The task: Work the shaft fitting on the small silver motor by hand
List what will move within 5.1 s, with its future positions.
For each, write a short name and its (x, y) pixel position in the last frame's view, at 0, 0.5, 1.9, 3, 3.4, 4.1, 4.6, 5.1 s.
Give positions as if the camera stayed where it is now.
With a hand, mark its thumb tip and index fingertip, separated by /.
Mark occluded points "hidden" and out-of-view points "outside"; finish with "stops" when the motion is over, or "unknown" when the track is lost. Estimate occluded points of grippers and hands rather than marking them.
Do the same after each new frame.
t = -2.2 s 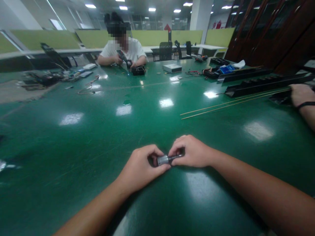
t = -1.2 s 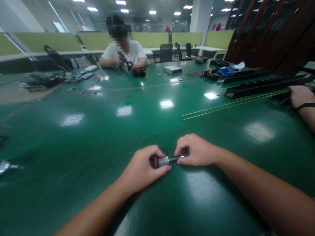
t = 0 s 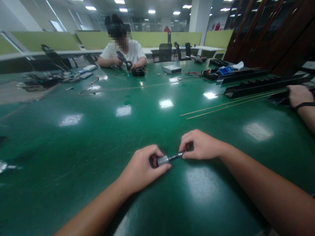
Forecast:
left hand: (169, 165)/(162, 163) (167, 167)/(160, 164) (169, 163)/(167, 159) (168, 164)/(166, 160) (167, 164)/(165, 161) (167, 165)/(165, 162) (165, 166)/(163, 163) (166, 167)/(165, 160)
right hand: (184, 158)/(181, 155) (186, 157)/(183, 154) (177, 160)/(174, 157) (181, 158)/(178, 156) (182, 157)/(179, 156) (183, 157)/(181, 155) (186, 156)/(182, 154) (180, 161)/(177, 159)

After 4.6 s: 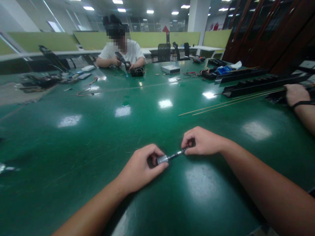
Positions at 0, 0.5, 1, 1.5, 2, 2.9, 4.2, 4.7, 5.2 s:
small silver motor with shaft fitting: (163, 159) (167, 158) stops
left hand: (167, 164)/(164, 161) (168, 164)/(166, 157) (171, 158)/(168, 155) (170, 160)/(169, 155) (170, 162)/(168, 156) (168, 163)/(167, 158) (171, 157)/(171, 152) (171, 161)/(169, 155) (171, 161)/(167, 156)
right hand: (186, 154)/(183, 152) (180, 158)/(178, 157) (174, 158)/(172, 155) (176, 158)/(174, 155) (180, 157)/(177, 155) (183, 156)/(180, 154) (174, 157)/(171, 155) (175, 159)/(173, 156) (179, 156)/(176, 155)

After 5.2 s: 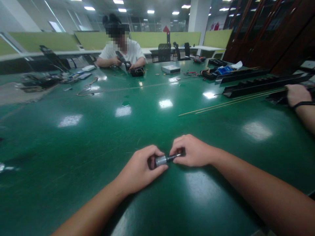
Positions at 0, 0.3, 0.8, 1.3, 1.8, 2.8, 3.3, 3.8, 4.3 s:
right hand: (175, 161)/(172, 159) (178, 160)/(174, 159) (180, 159)/(176, 158) (182, 159)/(178, 156) (175, 162)/(173, 159) (171, 162)/(168, 160) (175, 161)/(172, 159) (178, 160)/(176, 158) (180, 160)/(177, 158)

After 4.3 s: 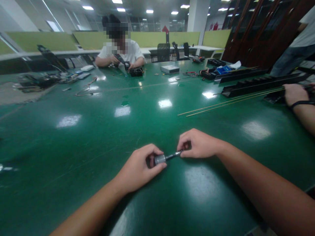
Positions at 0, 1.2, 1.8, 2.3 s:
left hand: (165, 164)/(163, 158) (168, 158)/(167, 154) (168, 161)/(166, 156) (167, 162)/(165, 157)
right hand: (182, 156)/(179, 154) (171, 159)/(169, 157) (174, 159)/(171, 157) (179, 158)/(176, 157)

